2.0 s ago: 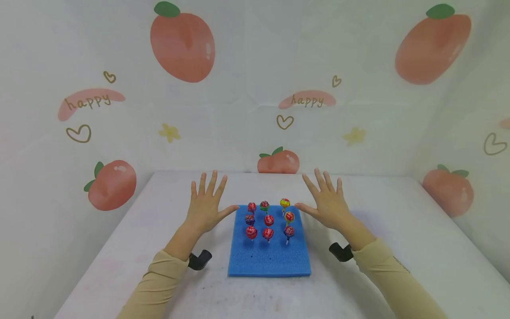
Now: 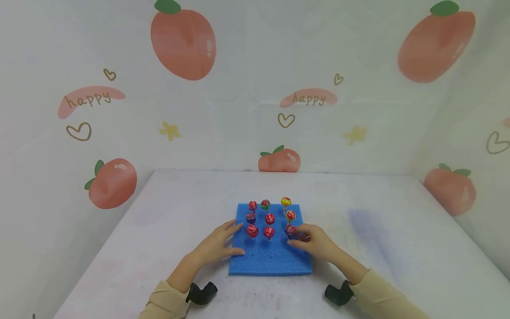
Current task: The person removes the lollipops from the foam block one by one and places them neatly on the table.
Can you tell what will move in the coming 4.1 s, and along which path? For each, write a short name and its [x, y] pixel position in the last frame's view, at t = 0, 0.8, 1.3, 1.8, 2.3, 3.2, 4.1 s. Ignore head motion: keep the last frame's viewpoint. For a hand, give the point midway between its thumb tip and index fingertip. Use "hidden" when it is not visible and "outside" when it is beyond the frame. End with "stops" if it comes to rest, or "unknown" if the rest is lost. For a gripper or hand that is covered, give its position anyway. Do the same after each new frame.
purple lollipop: [290, 230] [289, 232] [289, 228] [295, 225] [300, 221] [310, 213] [309, 214]
right hand: [286, 241] [286, 241] [286, 239] [290, 235] [295, 233] [306, 224] [306, 228]

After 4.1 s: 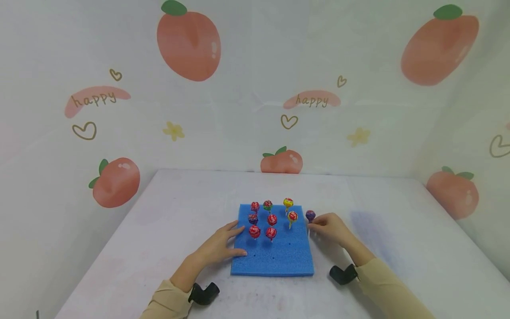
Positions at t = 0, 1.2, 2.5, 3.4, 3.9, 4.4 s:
right hand: [307, 230] [308, 229] [305, 224] [288, 228] stops

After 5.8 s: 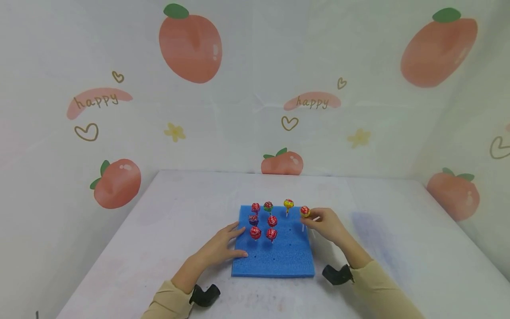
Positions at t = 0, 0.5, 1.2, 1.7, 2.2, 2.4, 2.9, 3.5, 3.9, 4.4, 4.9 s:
orange-yellow lollipop with red top: [304, 212] [311, 210] [319, 211] [319, 214] [319, 217] stops
right hand: [300, 222] [308, 220] [317, 223] [320, 227] stops

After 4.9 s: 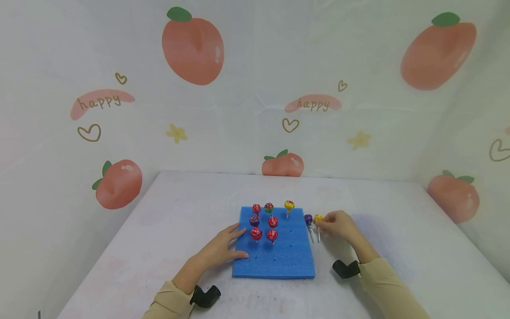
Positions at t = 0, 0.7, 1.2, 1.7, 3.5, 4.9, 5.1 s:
bright yellow lollipop: [289, 205] [289, 205] [289, 205] [289, 206] [298, 201] [313, 205] [316, 207]
right hand: [318, 228] [298, 215] [289, 214] [286, 215] [297, 209] [314, 214] [316, 215]

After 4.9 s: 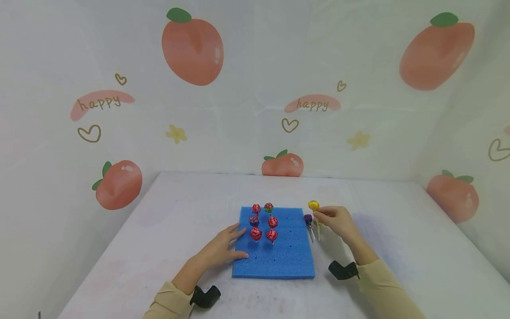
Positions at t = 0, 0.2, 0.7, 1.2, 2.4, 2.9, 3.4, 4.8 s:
bright yellow lollipop: [313, 205] [316, 207] [321, 211] [325, 215] [329, 220] [328, 220] [326, 220] hidden
right hand: [314, 214] [316, 215] [321, 221] [326, 225] [331, 229] [330, 230] [328, 231] [314, 226]

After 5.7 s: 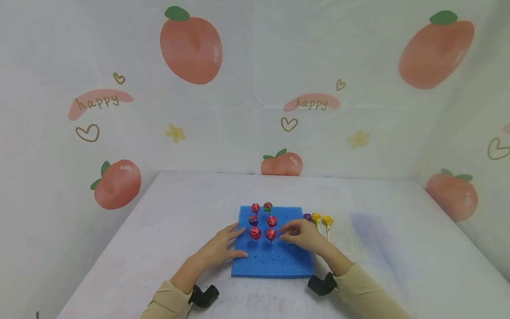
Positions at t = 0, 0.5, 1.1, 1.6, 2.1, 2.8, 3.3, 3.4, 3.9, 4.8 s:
red lollipop: [271, 234] [270, 234] [270, 234] [273, 227] [278, 223] [288, 219] [297, 216] [298, 215] [306, 214] [321, 212]
right hand: [278, 238] [270, 240] [268, 243] [269, 237] [274, 233] [286, 230] [295, 227] [297, 226] [304, 224] [320, 222]

